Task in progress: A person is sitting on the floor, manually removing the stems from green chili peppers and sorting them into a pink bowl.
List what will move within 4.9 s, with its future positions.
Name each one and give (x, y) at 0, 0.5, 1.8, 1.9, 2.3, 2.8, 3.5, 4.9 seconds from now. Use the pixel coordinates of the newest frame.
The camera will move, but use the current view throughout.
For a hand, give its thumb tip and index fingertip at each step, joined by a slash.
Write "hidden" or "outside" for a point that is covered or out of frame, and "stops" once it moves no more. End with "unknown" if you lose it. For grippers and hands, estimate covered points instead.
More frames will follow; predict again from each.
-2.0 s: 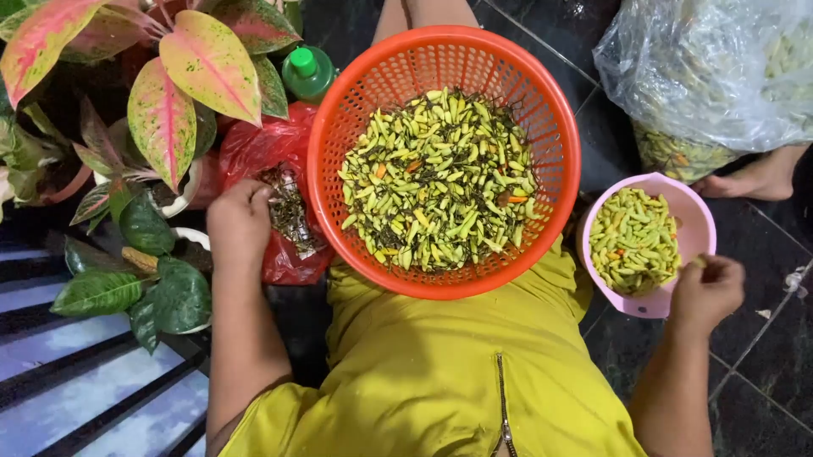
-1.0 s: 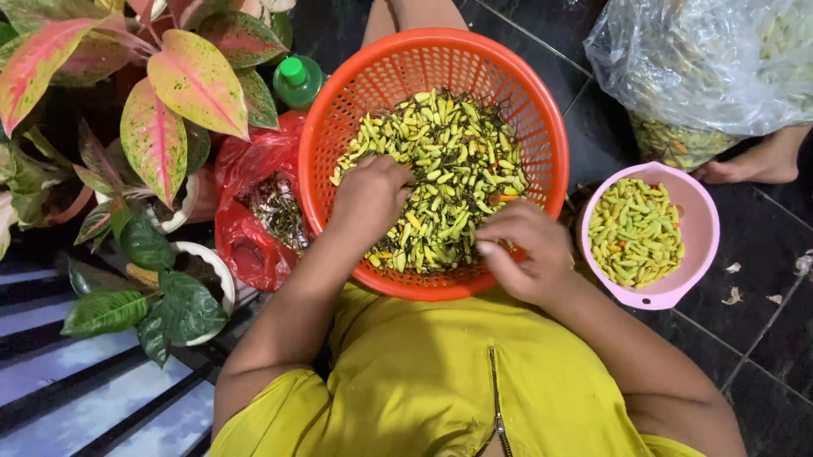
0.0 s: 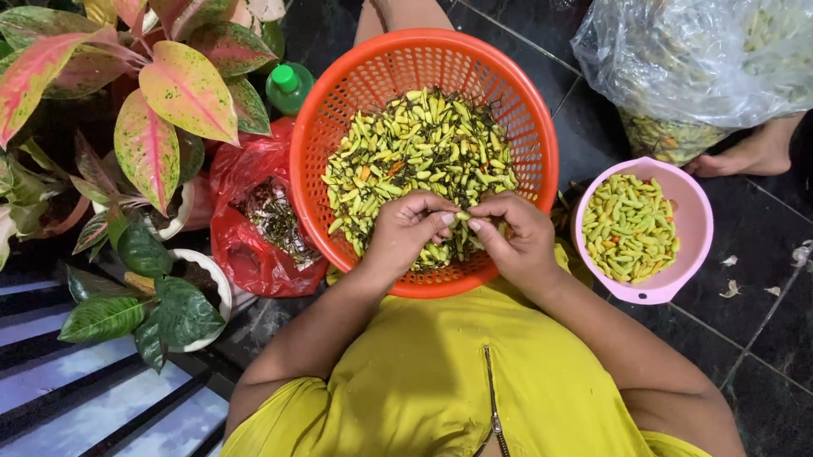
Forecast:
green chili pepper: (462, 217) (518, 204) hidden hidden hidden hidden hidden hidden
green chili pepper: hidden hidden (459, 221) (459, 221) (460, 223) (464, 232) (548, 203) (550, 202)
left hand: (451, 215)/(452, 211) (430, 201)/(436, 206) (456, 222)/(452, 210) (456, 221)/(453, 209) (452, 218)/(460, 211) (453, 229)/(453, 220) (452, 265)/(474, 214) (405, 260)/(438, 252)
right hand: (474, 220)/(473, 212) (528, 190)/(515, 196) (460, 233)/(472, 216) (459, 234)/(472, 215) (457, 231)/(471, 221) (466, 237)/(470, 229) (561, 206)/(542, 182) (572, 206)/(554, 185)

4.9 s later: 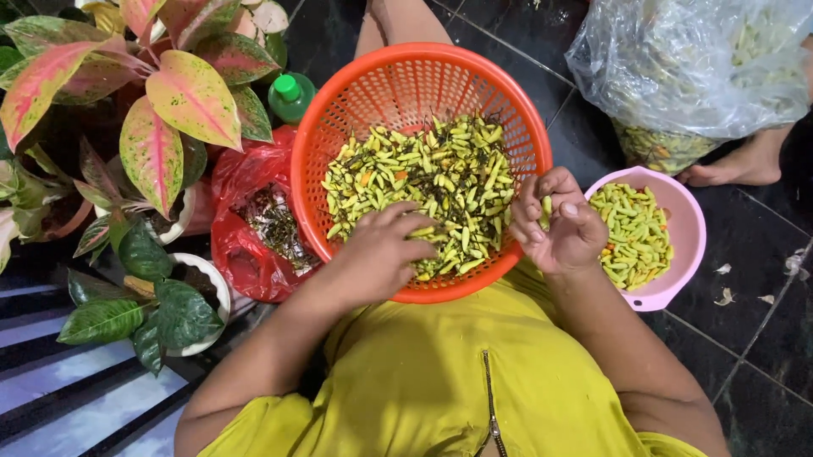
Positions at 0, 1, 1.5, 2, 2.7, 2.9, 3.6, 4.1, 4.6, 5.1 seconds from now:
green chili pepper: hidden hidden hidden hidden (470, 216) (469, 221) (537, 204) hidden hidden hidden
green chili pepper: hidden hidden hidden hidden hidden hidden hidden hidden (478, 214) (527, 211)
left hand: (404, 263)/(436, 256) (424, 175)/(413, 159) (445, 174)/(463, 139) (384, 227)/(413, 176) (452, 206)/(461, 205) (448, 211)/(457, 213) (457, 194)/(465, 183) (442, 182)/(445, 180) (458, 202)/(460, 200) (267, 222)/(259, 226)
right hand: (567, 211)/(550, 190) (564, 209)/(548, 189) (581, 205)/(552, 190) (583, 193)/(546, 188) (475, 226)/(475, 212) (479, 229)/(476, 222) (552, 202)/(526, 203) (512, 210)/(505, 204) (486, 218)/(482, 216) (531, 213)/(520, 203)

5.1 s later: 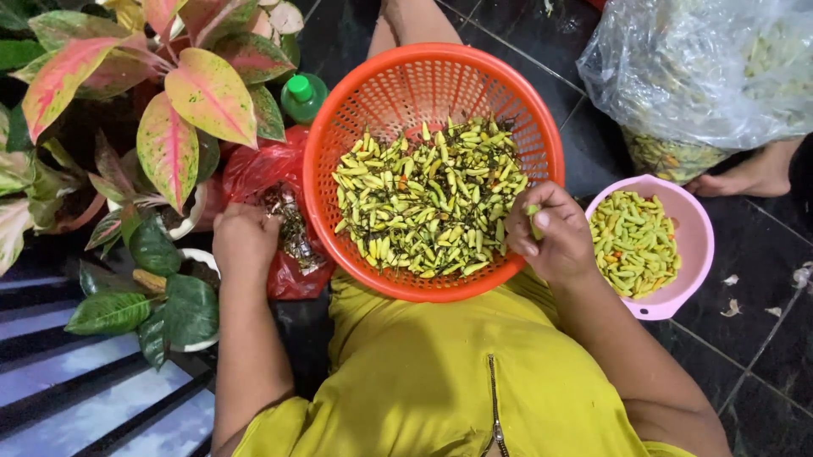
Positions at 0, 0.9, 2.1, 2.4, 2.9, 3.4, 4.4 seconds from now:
small orange chili pepper: hidden hidden (484, 223) (483, 219) (520, 229) (557, 239) (643, 261)
left hand: (275, 221)/(267, 225) (409, 190)/(406, 181) (480, 214)/(482, 207) (480, 209)/(479, 206) (442, 212)/(447, 208) (275, 239)/(279, 232) (379, 196)/(377, 176)
right hand: (538, 218)/(527, 208) (550, 217)/(534, 203) (522, 204)/(514, 200) (488, 231)/(488, 220) (529, 230)/(521, 225) (662, 252)/(665, 246) (542, 227)/(539, 217)

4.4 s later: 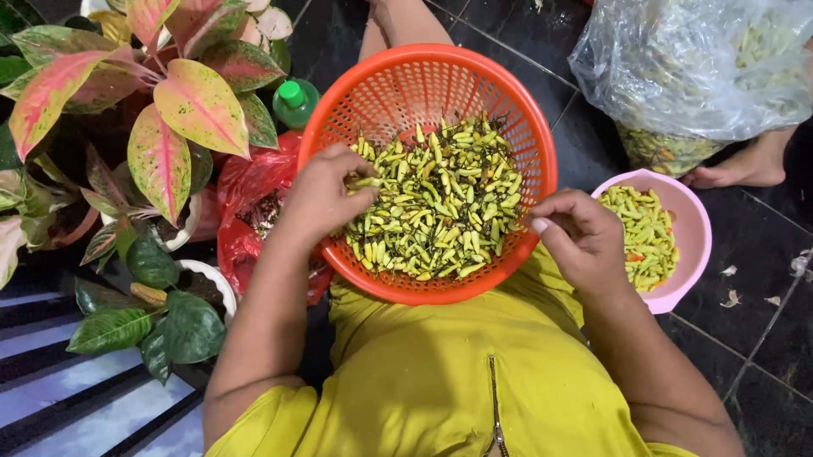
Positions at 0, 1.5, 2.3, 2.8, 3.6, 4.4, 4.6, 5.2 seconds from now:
pale green chili pepper: (366, 183) (472, 223) (486, 218) (494, 216) hidden hidden hidden hidden
left hand: (369, 198)/(366, 178) (463, 221)/(460, 211) (481, 226)/(486, 219) (477, 221)/(475, 216) (384, 202)/(379, 220) (452, 225)/(444, 206) (448, 216)/(447, 208) (385, 195)/(390, 189)
right hand: (532, 223)/(529, 213) (467, 239)/(475, 216) (491, 217)/(475, 200) (488, 224)/(483, 208) (465, 216)/(463, 205) (464, 209)/(465, 196) (460, 213)/(463, 200) (456, 214)/(448, 211)

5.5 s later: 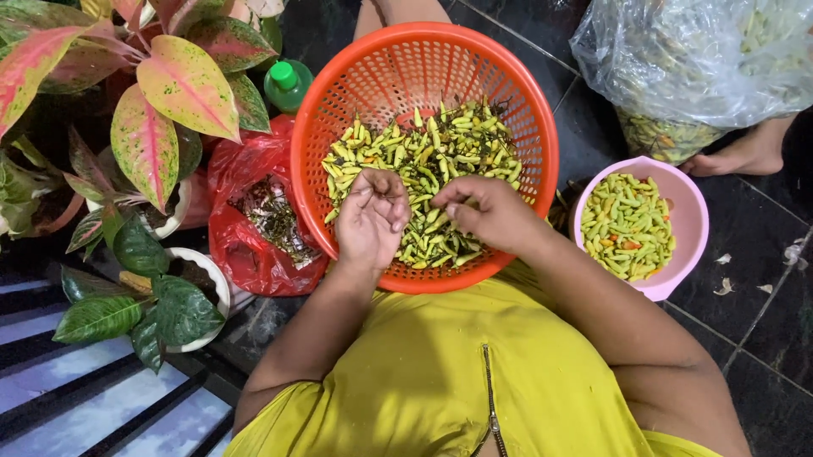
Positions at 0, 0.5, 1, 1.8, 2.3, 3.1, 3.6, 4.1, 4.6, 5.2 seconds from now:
pale green chili pepper: hidden (443, 208) (463, 196) hidden hidden hidden hidden hidden hidden hidden
green chili pepper: hidden hidden hidden hidden (436, 215) (510, 196) hidden hidden hidden hidden
left hand: (370, 187)/(376, 185) (399, 197)/(400, 190) (438, 206)/(439, 197) (373, 186)/(375, 186) (422, 217)/(421, 203) (366, 194)/(367, 188) (361, 194)/(368, 188) (438, 233)/(432, 217) (419, 214)/(430, 209) (413, 213)/(417, 215)
right hand: (452, 211)/(440, 206) (448, 214)/(444, 208) (452, 208)/(453, 191) (442, 218)/(436, 199) (442, 223)/(443, 207) (524, 168)/(492, 197) (460, 223)/(474, 212) (451, 236)/(452, 225) (445, 235)/(446, 224) (501, 225)/(480, 222)

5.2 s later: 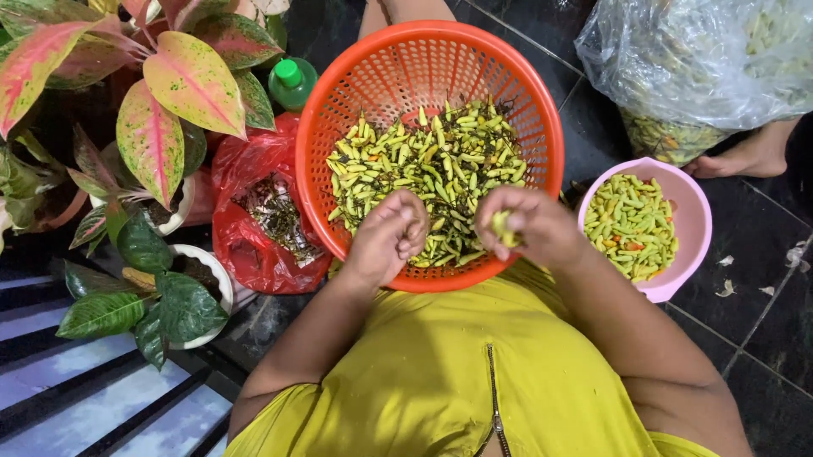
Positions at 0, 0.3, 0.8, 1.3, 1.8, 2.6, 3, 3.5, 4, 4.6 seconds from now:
pale green chili pepper: hidden hidden hidden (493, 214) (492, 226) (593, 234) hidden hidden hidden hidden
green chili pepper: hidden hidden hidden hidden hidden hidden hidden (509, 232) (574, 219) hidden
left hand: (415, 211)/(419, 213) (417, 212)/(432, 204) (469, 219)/(480, 215) (477, 216)/(494, 201) (476, 222)/(479, 215) (479, 204)/(494, 215) (480, 223)/(477, 215) (481, 213)/(488, 215) (479, 196)/(477, 182) (480, 238)/(483, 228)
right hand: (504, 224)/(482, 220) (548, 168)/(532, 172) (558, 195)/(548, 189) (509, 223)/(505, 226) (508, 226)/(506, 233) (617, 235)/(610, 234) (566, 226)/(551, 214) (527, 227)/(519, 215) (595, 196)/(571, 193) (500, 249)/(496, 254)

